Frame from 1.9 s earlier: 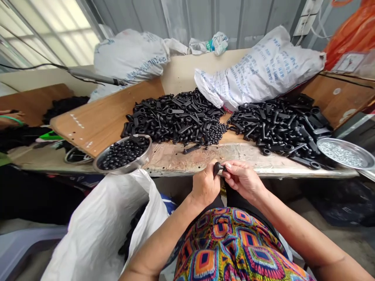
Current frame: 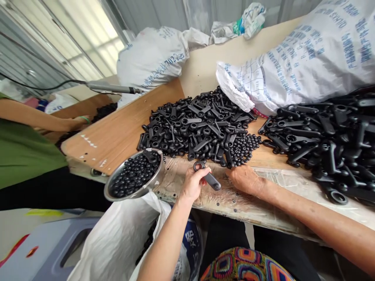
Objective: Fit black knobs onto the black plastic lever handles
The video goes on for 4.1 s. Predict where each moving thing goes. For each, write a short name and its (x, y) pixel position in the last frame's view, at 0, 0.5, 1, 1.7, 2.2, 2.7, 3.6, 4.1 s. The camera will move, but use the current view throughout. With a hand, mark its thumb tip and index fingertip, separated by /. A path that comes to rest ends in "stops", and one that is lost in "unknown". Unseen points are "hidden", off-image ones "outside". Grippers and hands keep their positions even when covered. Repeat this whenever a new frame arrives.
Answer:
black plastic lever handle: (207, 176) (228, 178) (253, 208) (256, 202) (261, 209) (262, 213) (330, 181) hidden
small black knob: hidden (268, 194) (273, 198) (272, 204) (274, 210) (274, 214) (369, 193) hidden
left hand: (208, 169)/(209, 172) (219, 193)/(227, 177) (255, 211)/(258, 197) (254, 203)/(261, 210) (259, 206)/(263, 219) (261, 212)/(264, 221) (214, 168)/(208, 156) (197, 157)/(187, 147)
right hand: (235, 176)/(232, 180) (271, 199)/(263, 192) (275, 202)/(270, 195) (275, 205)/(265, 201) (277, 208)/(268, 206) (278, 212)/(270, 212) (370, 199)/(355, 196) outside

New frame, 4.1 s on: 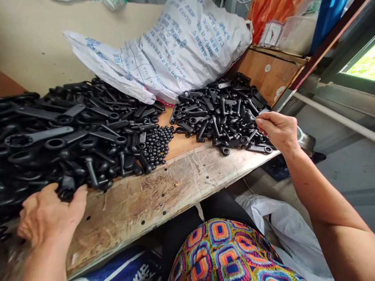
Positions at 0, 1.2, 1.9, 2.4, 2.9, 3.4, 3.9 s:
black plastic lever handle: (66, 190) (39, 200) (109, 210) (111, 215) (161, 208) (170, 203) (170, 204)
small black knob: hidden hidden hidden (158, 173) (182, 186) (186, 192) (183, 195)
left hand: (90, 187)/(59, 182) (61, 198)/(58, 195) (103, 204)/(120, 196) (110, 207)/(121, 200) (159, 206)/(164, 194) (174, 208)/(166, 194) (174, 211)/(165, 195)
right hand: (258, 120)/(256, 122) (244, 163)/(240, 158) (164, 165)/(170, 164) (160, 176)/(156, 176) (184, 187)/(180, 184) (188, 189)/(182, 189) (185, 192)/(181, 196)

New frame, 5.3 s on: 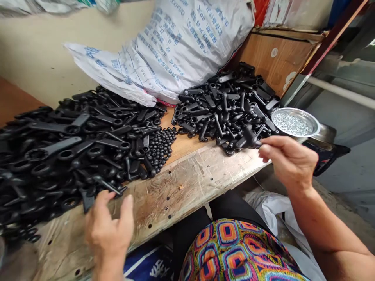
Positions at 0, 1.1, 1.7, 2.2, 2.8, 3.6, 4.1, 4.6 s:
black plastic lever handle: (87, 200) (78, 199) (125, 206) (125, 231) (152, 213) (161, 211) (163, 203) (195, 98)
small black knob: hidden hidden hidden (175, 165) (172, 204) (177, 226) (177, 222) (205, 113)
left hand: (133, 198)/(110, 187) (86, 199)/(76, 194) (122, 221)/(127, 212) (116, 229)/(135, 212) (145, 210)/(156, 205) (156, 218)/(151, 197) (155, 215)/(161, 207) (127, 182)/(116, 176)
right hand: (261, 147)/(260, 143) (189, 160)/(182, 159) (167, 166)/(165, 169) (178, 167)/(180, 166) (175, 209)/(170, 206) (175, 237)/(170, 234) (177, 227)/(171, 225) (202, 111)/(202, 114)

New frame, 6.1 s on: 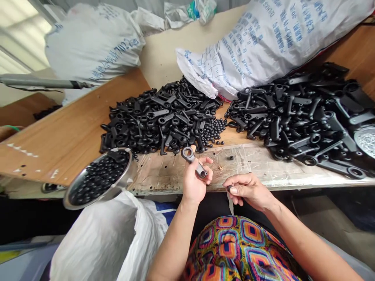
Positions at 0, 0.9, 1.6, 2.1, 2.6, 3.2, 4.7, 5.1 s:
black plastic lever handle: (195, 162) (204, 169) (213, 171) (212, 174) (300, 64) hidden hidden hidden
small black knob: (229, 188) (220, 187) (218, 188) (217, 185) hidden hidden hidden hidden
black plastic lever handle: hidden hidden hidden hidden hidden hidden (207, 169) (213, 173)
small black knob: (231, 158) (231, 158) (231, 158) (231, 158) (231, 158) (230, 157) (212, 191) (216, 196)
left hand: (197, 158)/(199, 147) (209, 163)/(202, 148) (212, 163)/(213, 152) (211, 170)/(213, 158) (168, 146)/(161, 141) unknown
right hand: (231, 191)/(225, 186) (223, 191)/(219, 185) (224, 189)/(222, 188) (221, 183)/(222, 188) (305, 83)/(309, 76) (232, 161)/(233, 158) (216, 191)/(213, 191) (216, 192)/(217, 199)

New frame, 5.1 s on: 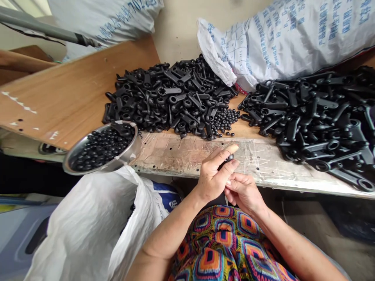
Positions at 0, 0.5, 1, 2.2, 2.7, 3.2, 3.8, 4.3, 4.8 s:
black plastic lever handle: (227, 162) (219, 159) hidden hidden hidden hidden hidden hidden hidden
small black knob: (227, 184) (225, 177) hidden hidden hidden hidden hidden hidden hidden
black plastic lever handle: hidden hidden hidden hidden (171, 120) (205, 142) (212, 152) (225, 166) (229, 163)
small black knob: hidden hidden hidden hidden (241, 156) (240, 171) (235, 175) (253, 166) (246, 166)
left hand: (236, 162)/(238, 148) (228, 158)/(225, 145) (189, 133)/(189, 128) (186, 119)/(191, 123) (177, 125)/(182, 125) (209, 139)/(208, 121) (210, 134)/(219, 129) (231, 157)/(233, 155) (236, 164)/(235, 152)

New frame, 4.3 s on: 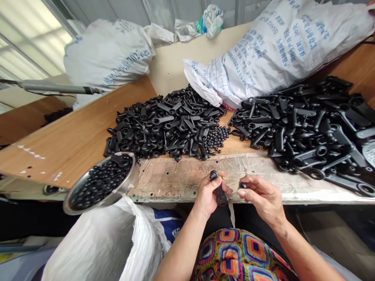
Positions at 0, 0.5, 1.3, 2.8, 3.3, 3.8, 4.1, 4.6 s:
black plastic lever handle: (218, 188) (222, 184) (225, 189) (307, 95) hidden hidden hidden hidden
small black knob: (243, 186) (236, 186) (232, 191) (324, 82) hidden hidden hidden hidden
black plastic lever handle: hidden hidden hidden hidden (168, 152) (164, 149) (163, 152) (203, 171)
black plastic lever handle: hidden hidden hidden hidden hidden (172, 143) (174, 150) (180, 159)
left hand: (221, 178)/(224, 175) (229, 183)/(226, 171) (226, 190)/(222, 174) (184, 156)/(172, 147) (174, 148)/(171, 151) (167, 146)/(166, 147) (166, 155)/(164, 150) (200, 178)/(204, 172)
right hand: (239, 192)/(241, 185) (237, 191)/(233, 184) (233, 195)/(230, 190) (324, 85)/(318, 89) (345, 110)/(349, 110) (272, 147)/(268, 142) (228, 157)/(223, 157) (216, 134)/(218, 135)

